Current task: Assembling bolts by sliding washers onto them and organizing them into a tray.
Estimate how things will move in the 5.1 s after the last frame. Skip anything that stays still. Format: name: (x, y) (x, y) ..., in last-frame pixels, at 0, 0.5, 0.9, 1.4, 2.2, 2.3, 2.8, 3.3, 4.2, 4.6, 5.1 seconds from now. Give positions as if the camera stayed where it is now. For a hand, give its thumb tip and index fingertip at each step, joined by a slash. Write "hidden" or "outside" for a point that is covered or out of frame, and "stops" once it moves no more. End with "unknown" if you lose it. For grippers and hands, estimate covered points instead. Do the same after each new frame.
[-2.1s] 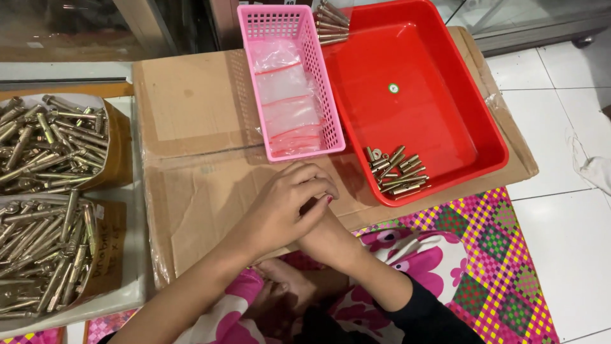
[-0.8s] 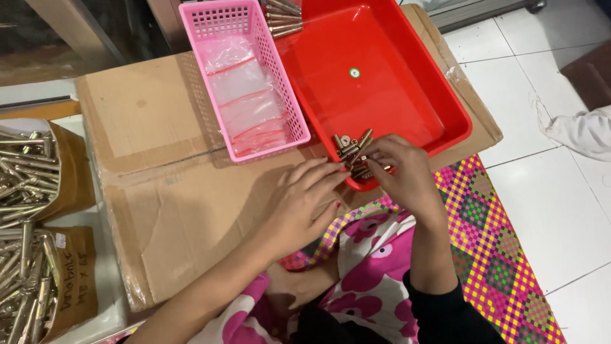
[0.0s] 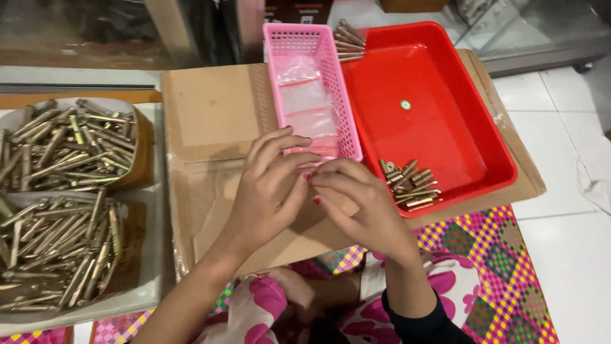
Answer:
brass-colored anchor bolt: hidden hidden hidden hidden (49, 129) (47, 126) (76, 85) (308, 137) (422, 157) stops
left hand: (307, 174)/(320, 161) (38, 145)/(52, 125) (72, 146)/(86, 126) (70, 139)/(76, 126) (11, 135)/(10, 127) (5, 133)/(7, 124) (54, 96)/(40, 76) (319, 145)/(328, 126) (421, 158)/(429, 155) (420, 158)/(424, 156) (419, 160)/(421, 158)
right hand: (319, 200)/(309, 184) (113, 140)/(91, 131) (126, 145)/(114, 130) (115, 145)/(105, 139) (123, 138)/(112, 134) (112, 135)/(98, 121) (118, 90)/(104, 69) (335, 135)/(328, 117) (440, 156)/(439, 144) (438, 163)/(446, 136) (435, 168)/(441, 136)

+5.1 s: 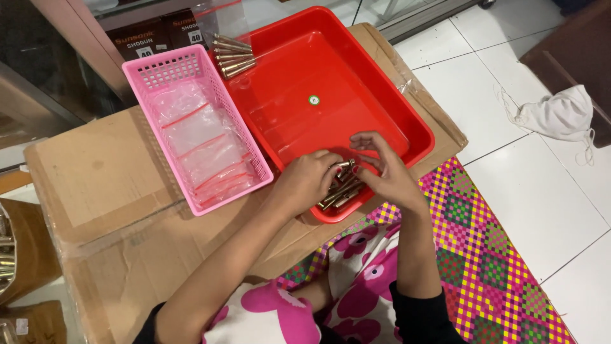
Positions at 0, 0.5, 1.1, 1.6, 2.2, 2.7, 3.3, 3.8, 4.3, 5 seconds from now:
brass-colored anchor bolt: (337, 166) (337, 167) (334, 169) (328, 170) (329, 176) (329, 161) (329, 161) (322, 137) (331, 169) (293, 202)
left hand: (335, 170)/(339, 164) (335, 172)/(338, 165) (334, 171)/(337, 165) (333, 172)/(334, 166) (329, 184)/(337, 166) (333, 168)/(340, 154) (338, 160)/(343, 149) (331, 137)/(337, 123) (334, 173)/(341, 163) (335, 187)/(339, 173)
right hand: (356, 171)/(351, 137) (360, 174)/(353, 141) (356, 162)/(347, 161) (349, 171)/(340, 162) (344, 185)/(339, 167) (341, 179)/(342, 165) (342, 187)/(344, 173) (342, 186)/(339, 174) (346, 189)/(341, 190) (356, 175)/(346, 178)

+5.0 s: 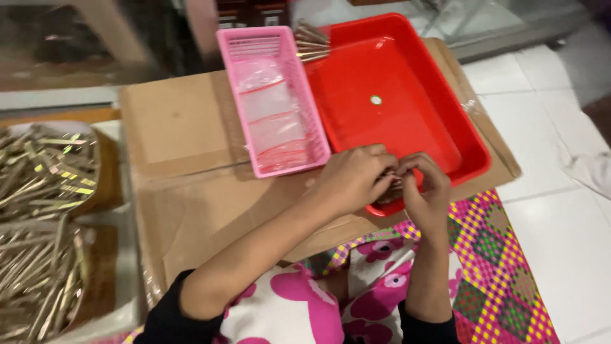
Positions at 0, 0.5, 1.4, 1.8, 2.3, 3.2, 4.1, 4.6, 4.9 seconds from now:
brass-colored anchor bolt: hidden hidden hidden hidden hidden outside (181, 167) (245, 214) (240, 212)
left hand: (387, 180)/(392, 168) (171, 166)/(163, 158) outside outside outside outside (185, 178)/(184, 159) (240, 221)/(245, 216) (238, 217)/(244, 209)
right hand: (406, 175)/(396, 175) (188, 147)/(174, 162) (19, 180)/outside (34, 154)/(22, 149) (44, 166)/(26, 156) outside (189, 175)/(187, 158) (255, 199)/(260, 207) (258, 195)/(266, 206)

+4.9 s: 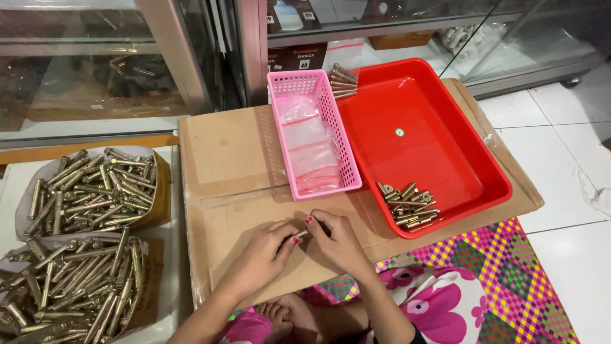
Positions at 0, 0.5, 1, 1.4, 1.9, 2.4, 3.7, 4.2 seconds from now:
right hand: (310, 223)/(317, 234) (309, 229)/(309, 234) (311, 237)/(306, 230) (308, 245)/(302, 221) (311, 238)/(305, 226) (313, 244)/(303, 227) (306, 239)/(305, 230) (310, 237)/(307, 235)

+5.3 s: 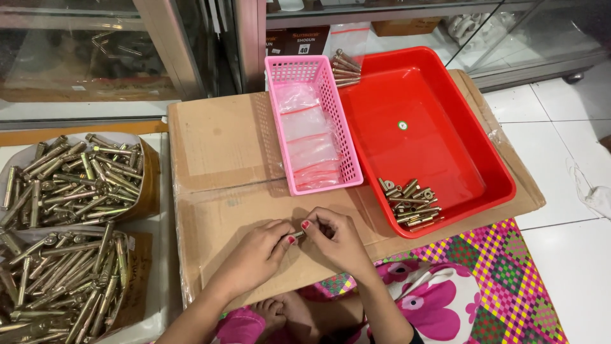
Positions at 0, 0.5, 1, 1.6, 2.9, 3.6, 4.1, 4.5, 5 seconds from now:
right hand: (307, 228)/(306, 234) (308, 232)/(306, 228) (309, 239)/(304, 229) (308, 229)/(305, 231) (307, 229)/(305, 231) (309, 239)/(304, 229) stops

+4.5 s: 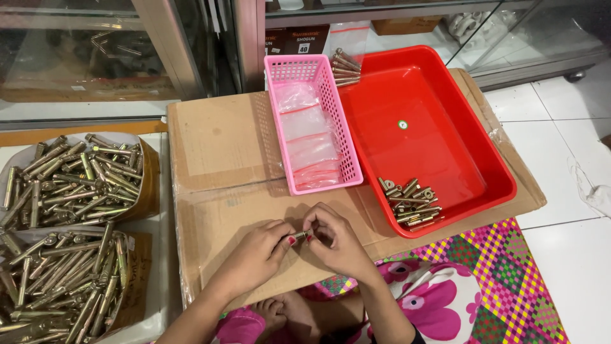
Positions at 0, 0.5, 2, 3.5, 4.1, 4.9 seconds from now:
brass-colored anchor bolt: (293, 237) (293, 238) (290, 239) (285, 238) (284, 238) (321, 237)
left hand: (287, 242)/(291, 240) (287, 244)/(291, 242) (294, 246)/(295, 232) (293, 242)/(295, 235) (293, 242)/(295, 237) (330, 244)/(338, 240)
right hand: (315, 243)/(306, 231) (312, 242)/(308, 234) (310, 241)/(300, 229) (305, 245)/(301, 236) (306, 240)/(301, 232) (402, 217)/(399, 203)

